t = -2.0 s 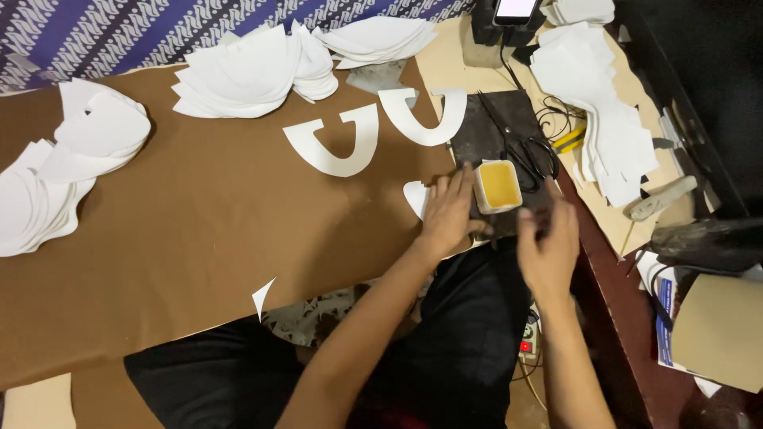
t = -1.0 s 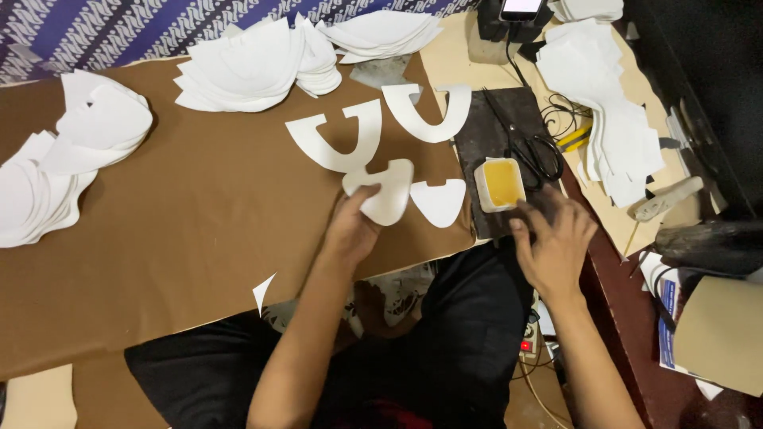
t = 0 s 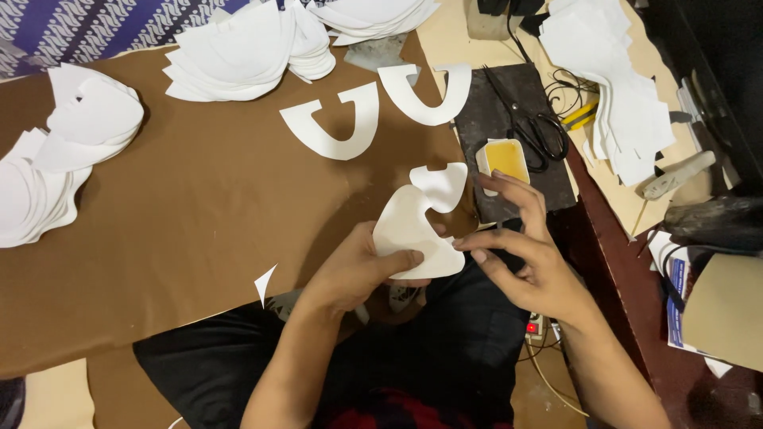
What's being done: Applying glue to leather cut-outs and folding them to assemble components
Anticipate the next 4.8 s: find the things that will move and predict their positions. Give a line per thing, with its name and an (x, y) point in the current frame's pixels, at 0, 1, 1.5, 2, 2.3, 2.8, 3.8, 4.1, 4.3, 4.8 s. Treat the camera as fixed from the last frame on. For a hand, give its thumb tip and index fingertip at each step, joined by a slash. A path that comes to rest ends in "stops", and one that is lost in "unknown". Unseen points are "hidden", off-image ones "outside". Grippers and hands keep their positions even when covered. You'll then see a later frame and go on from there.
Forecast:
small white notched cut-out: (412, 238) (404, 233) (398, 225) (419, 259) (412, 283) (413, 274) (396, 246) (386, 234) (387, 233) (402, 286)
left hand: (433, 249)/(428, 236) (424, 242)/(423, 220) (417, 221)/(410, 198) (391, 233)/(416, 204) (419, 276)/(394, 286) (421, 263)/(399, 274) (391, 233)/(400, 226) (378, 218)/(383, 208) (367, 225)/(369, 209) (412, 271)/(415, 253)
right hand: (475, 247)/(456, 245) (476, 243)/(457, 238) (467, 241)/(448, 221) (451, 250)/(473, 195) (455, 260)/(452, 225) (454, 243)/(437, 240) (468, 254)/(441, 251) (454, 253)/(430, 245) (428, 265)/(469, 204) (428, 284)/(430, 215)

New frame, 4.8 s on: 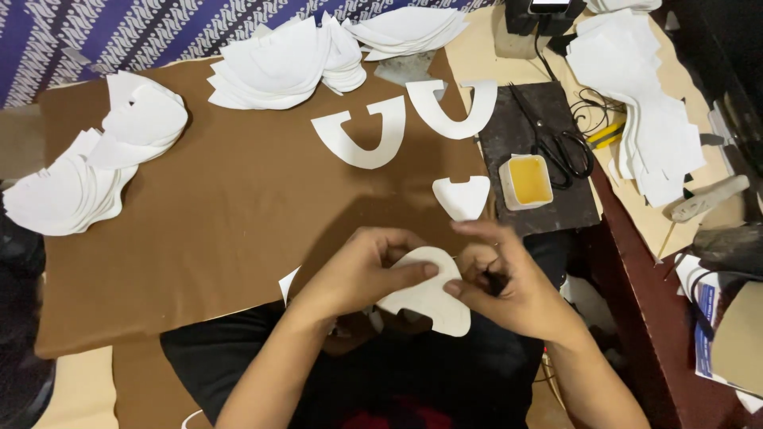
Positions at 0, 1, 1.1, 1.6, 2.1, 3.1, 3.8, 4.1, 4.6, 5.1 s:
small white notched cut-out: (427, 291) (421, 289) (421, 287) (422, 283) (416, 271) (419, 293) (402, 259) (358, 206) (425, 160) (452, 125)
left hand: (437, 276)/(440, 259) (428, 258)/(422, 256) (425, 258)/(420, 256) (423, 251)/(416, 254) (406, 237)/(393, 244) (432, 270)/(435, 262) (382, 230)/(387, 230) (335, 188)/(344, 190) (414, 139)/(407, 146) (430, 167)/(410, 156)
right hand: (451, 291)/(456, 223) (461, 276)/(453, 266) (466, 275)/(456, 269) (462, 275)/(453, 263) (473, 279)/(473, 270) (464, 262)/(446, 260) (524, 253)/(498, 251) (498, 239)/(486, 225) (503, 248)/(495, 235) (512, 240)/(514, 229)

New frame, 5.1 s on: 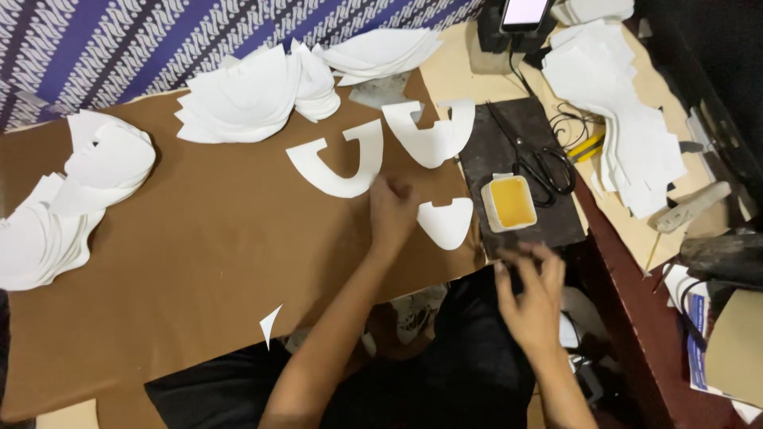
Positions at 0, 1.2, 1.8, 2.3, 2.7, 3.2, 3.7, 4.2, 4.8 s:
small white notched cut-out: (446, 223) (377, 261) (400, 331) (403, 344) (394, 332) (406, 341) (418, 404) (412, 383) (399, 351)
left hand: (413, 192)/(393, 180) (397, 242)/(388, 226) (426, 320)/(421, 299) (435, 337)/(433, 313) (412, 318)/(412, 276) (398, 322)/(411, 280) (428, 363)/(427, 357) (421, 335)/(431, 327) (397, 298)/(405, 295)
right hand: (500, 267)/(502, 256) (511, 250)/(525, 245) (487, 331)/(467, 321) (471, 331)/(448, 330) (480, 327)/(453, 325) (451, 313)/(475, 266) (449, 344)/(436, 316) (468, 353)/(444, 328) (475, 358)/(455, 331)

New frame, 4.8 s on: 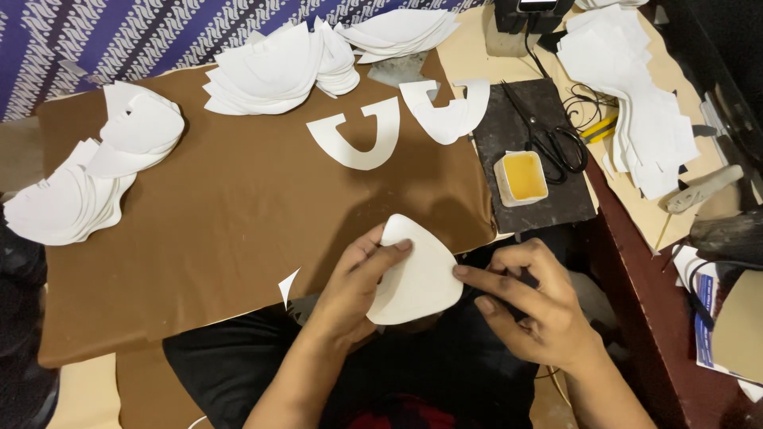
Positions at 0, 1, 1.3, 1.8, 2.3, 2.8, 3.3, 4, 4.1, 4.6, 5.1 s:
small white notched cut-out: (414, 273) (426, 312) (422, 313) (418, 278) (420, 275) (426, 288) (425, 297) (414, 274) (411, 270) (427, 271) (412, 323)
left hand: (410, 242)/(418, 242) (435, 286)/(441, 282) (432, 284)/(436, 279) (417, 257)/(417, 252) (428, 265)/(429, 256) (435, 272)/(440, 268) (439, 279)/(440, 277) (415, 248)/(422, 241) (407, 244)/(415, 232) (403, 262)/(407, 236) (438, 300)/(440, 286)
right hand: (482, 293)/(464, 269) (460, 294)/(448, 256) (472, 284)/(445, 263) (523, 199)/(539, 177) (532, 197)/(532, 185) (520, 236)/(525, 233) (459, 265)/(442, 255) (479, 274)/(459, 269) (480, 274)/(459, 266) (462, 271)/(485, 212) (473, 295)/(447, 278)

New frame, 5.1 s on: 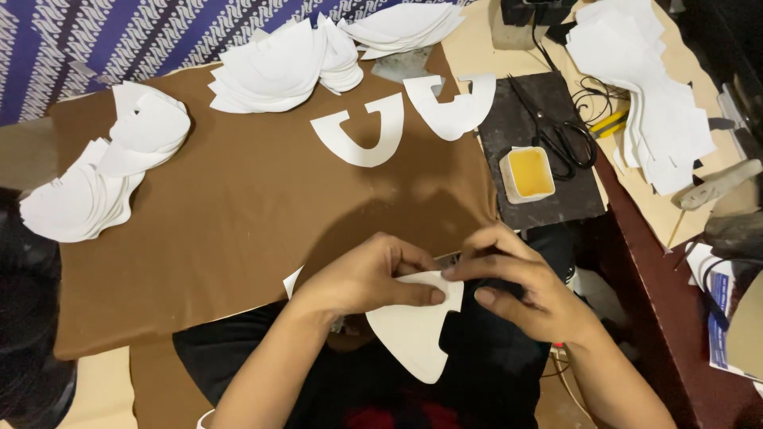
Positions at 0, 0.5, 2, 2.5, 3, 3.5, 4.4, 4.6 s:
small white notched cut-out: (415, 322) (415, 315) (374, 129) stops
left hand: (440, 299)/(443, 285) (442, 298)/(446, 281) (372, 231)/(369, 229) (501, 211)/(479, 162) (531, 211)/(511, 152) (530, 209)/(514, 151) (341, 210)/(336, 225) (319, 211)/(321, 202)
right hand: (475, 294)/(449, 277) (481, 282)/(454, 267) (390, 141)/(424, 104) (572, 196)/(582, 174) (564, 204)/(548, 176) (564, 223)/(551, 204) (440, 174)/(455, 156) (452, 123)/(483, 84)

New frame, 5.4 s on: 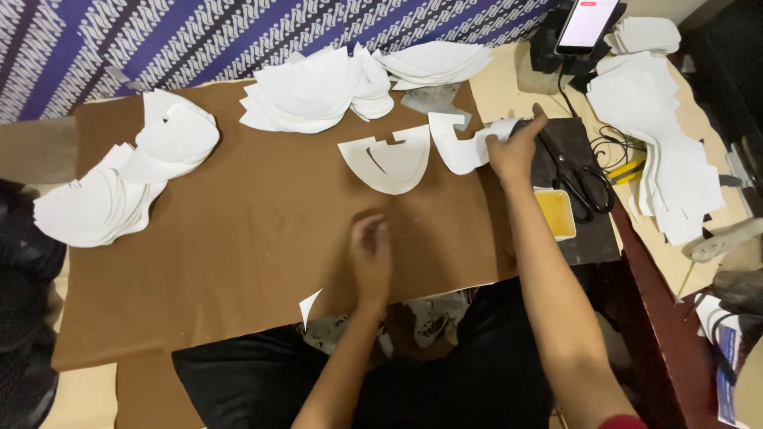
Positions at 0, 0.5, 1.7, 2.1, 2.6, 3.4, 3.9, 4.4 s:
small white notched cut-out: (466, 153) (447, 228) (411, 242) (419, 272) (416, 235) stops
white U-shaped cut-out: (466, 155) (455, 226) (510, 266) (508, 271) (507, 270) (402, 251) (426, 297) (417, 280)
left hand: (381, 224)/(381, 218) (438, 228)/(428, 230) (404, 255)/(400, 248) (416, 254)/(404, 243) (412, 250)/(411, 235) (423, 248)/(422, 248) (411, 272)/(404, 266) (405, 262)/(385, 256)
right hand: (490, 136)/(534, 102) (467, 200)/(516, 165) (524, 231)/(574, 194) (526, 237)/(574, 201) (522, 240)/(569, 203) (432, 293)/(472, 259) (434, 270)/(441, 255) (430, 268)/(444, 255)

